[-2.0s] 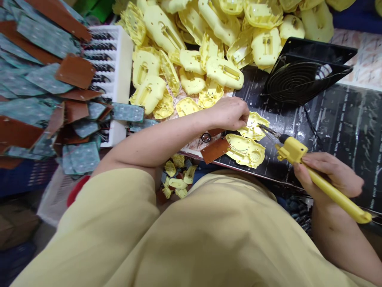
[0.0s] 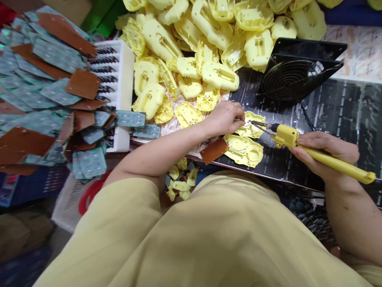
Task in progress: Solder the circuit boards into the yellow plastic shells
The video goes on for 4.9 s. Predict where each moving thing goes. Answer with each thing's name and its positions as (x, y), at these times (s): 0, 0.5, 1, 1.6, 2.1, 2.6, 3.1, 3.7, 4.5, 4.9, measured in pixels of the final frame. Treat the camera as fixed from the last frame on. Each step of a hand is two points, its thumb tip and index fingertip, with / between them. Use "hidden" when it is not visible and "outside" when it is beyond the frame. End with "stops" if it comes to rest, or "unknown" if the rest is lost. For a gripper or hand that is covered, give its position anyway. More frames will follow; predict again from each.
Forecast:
yellow soldering gun: (297, 141) (308, 140) (321, 140) (342, 162) (325, 162) (326, 167) (301, 142) (287, 143) (270, 142) (283, 133)
yellow plastic shell: (252, 125) (252, 126) (252, 126) (252, 121) (198, 150) hidden hidden hidden hidden hidden
yellow plastic shell: (244, 150) (244, 150) (244, 150) (250, 152) (210, 173) hidden hidden hidden hidden hidden
brown and teal circuit board: (214, 151) (214, 151) (214, 151) (213, 127) hidden hidden hidden hidden hidden hidden
yellow plastic shell: (189, 115) (189, 115) (189, 115) (189, 115) (189, 115) (200, 122) (249, 163) (256, 154) (248, 154) (239, 153)
yellow plastic shell: hidden hidden hidden hidden hidden hidden (225, 110) (237, 113) (237, 123) (235, 126)
yellow plastic shell: hidden hidden hidden hidden hidden hidden hidden (204, 98) (194, 101) (194, 101)
left hand: (239, 122)/(242, 124) (239, 122)/(242, 124) (239, 121)/(242, 123) (250, 159)/(263, 130) (210, 180)/(207, 156) (202, 114)/(214, 99) (240, 129)/(260, 114) (202, 89)/(211, 72) (240, 137)/(242, 131) (132, 121)/(135, 113)

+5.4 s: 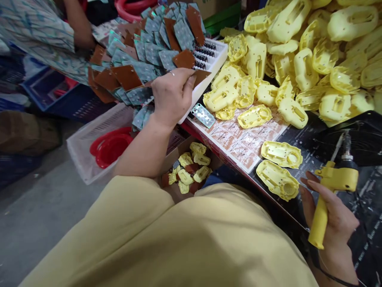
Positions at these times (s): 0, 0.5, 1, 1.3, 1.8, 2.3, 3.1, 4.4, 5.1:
yellow soldering gun: (333, 182) (323, 177) (319, 175) (320, 175) (325, 180) (318, 180) (314, 177) (342, 175) outside
brown and teal circuit board: (197, 77) (174, 90) (174, 80) (205, 116) stops
bunch of wired circuit boards: hidden hidden hidden hidden (180, 81) (176, 78) (171, 31) (260, 98) (257, 96)
brown and teal circuit board: hidden hidden hidden hidden hidden hidden hidden (291, 95) (326, 173)
left hand: (195, 76)/(196, 74) (162, 99)/(170, 87) (170, 85)/(176, 79) (198, 100)/(200, 86) (186, 93)/(188, 82) (184, 83)/(179, 71) (159, 51)/outside (311, 81)/(297, 81) (307, 148)/(296, 141)
right hand: (300, 185)/(304, 179) (295, 181)/(298, 175) (292, 180)/(294, 176) (293, 180)/(297, 174) (296, 184)/(304, 174) (293, 183)/(296, 177) (290, 183)/(291, 175) (306, 181)/(311, 171) (318, 179)/(349, 186)

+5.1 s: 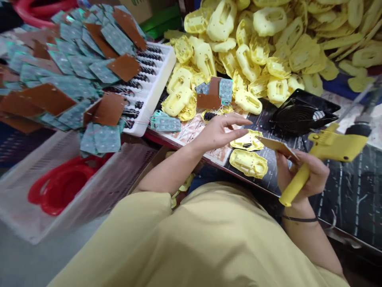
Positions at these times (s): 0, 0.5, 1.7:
yellow soldering gun: (328, 149) hidden (323, 182)
yellow plastic shell: (248, 141) (248, 141) (261, 154)
brown and teal circuit board: (277, 147) (242, 153) hidden
left hand: (256, 130)/(252, 126) (263, 126)/(248, 127) (251, 147)/(251, 150)

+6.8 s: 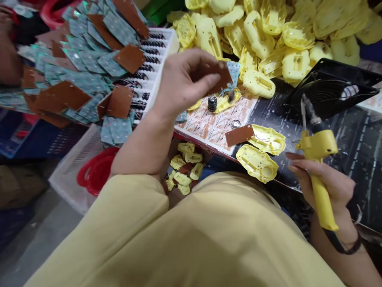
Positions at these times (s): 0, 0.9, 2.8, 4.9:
yellow soldering gun: (316, 151) (356, 158) (351, 195) hidden
yellow plastic shell: (257, 163) (257, 163) (269, 156) (268, 155)
brown and teal circuit board: (220, 76) (275, 149) hidden hidden
left hand: (225, 81)/(223, 72) (265, 151)/(278, 140) (258, 147)/(259, 151) (256, 151)/(254, 156)
right hand: (283, 166)/(286, 165) (283, 163)/(308, 167) (334, 202)/(365, 186) unknown

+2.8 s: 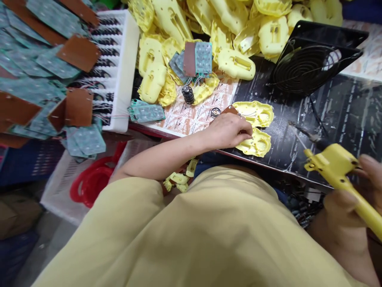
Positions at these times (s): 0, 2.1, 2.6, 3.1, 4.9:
yellow soldering gun: (337, 171) hidden (314, 173) (319, 161) (310, 130)
left hand: (244, 135)/(246, 139) (243, 140)/(242, 145) (243, 139)/(240, 144) (242, 139)/(240, 143) (235, 108)/(244, 108)

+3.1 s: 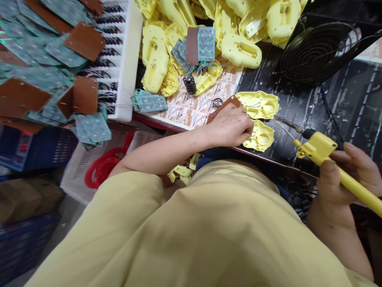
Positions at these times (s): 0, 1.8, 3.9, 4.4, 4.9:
yellow soldering gun: (325, 155) (317, 121) (262, 82) (272, 76) (275, 76)
yellow plastic shell: (207, 79) (207, 79) (243, 110) stops
bunch of wired circuit boards: (195, 48) (195, 48) (189, 40) (203, 66) hidden
brown and teal circuit board: hidden hidden hidden (195, 12) (218, 86)
left hand: (244, 131)/(242, 136) (237, 98)/(248, 99) outside outside (226, 8)/(226, 30)
right hand: (320, 159)/(352, 148) (275, 138)/(283, 131) (246, 110)/(244, 99) (251, 109)/(251, 96) (246, 115)/(253, 96)

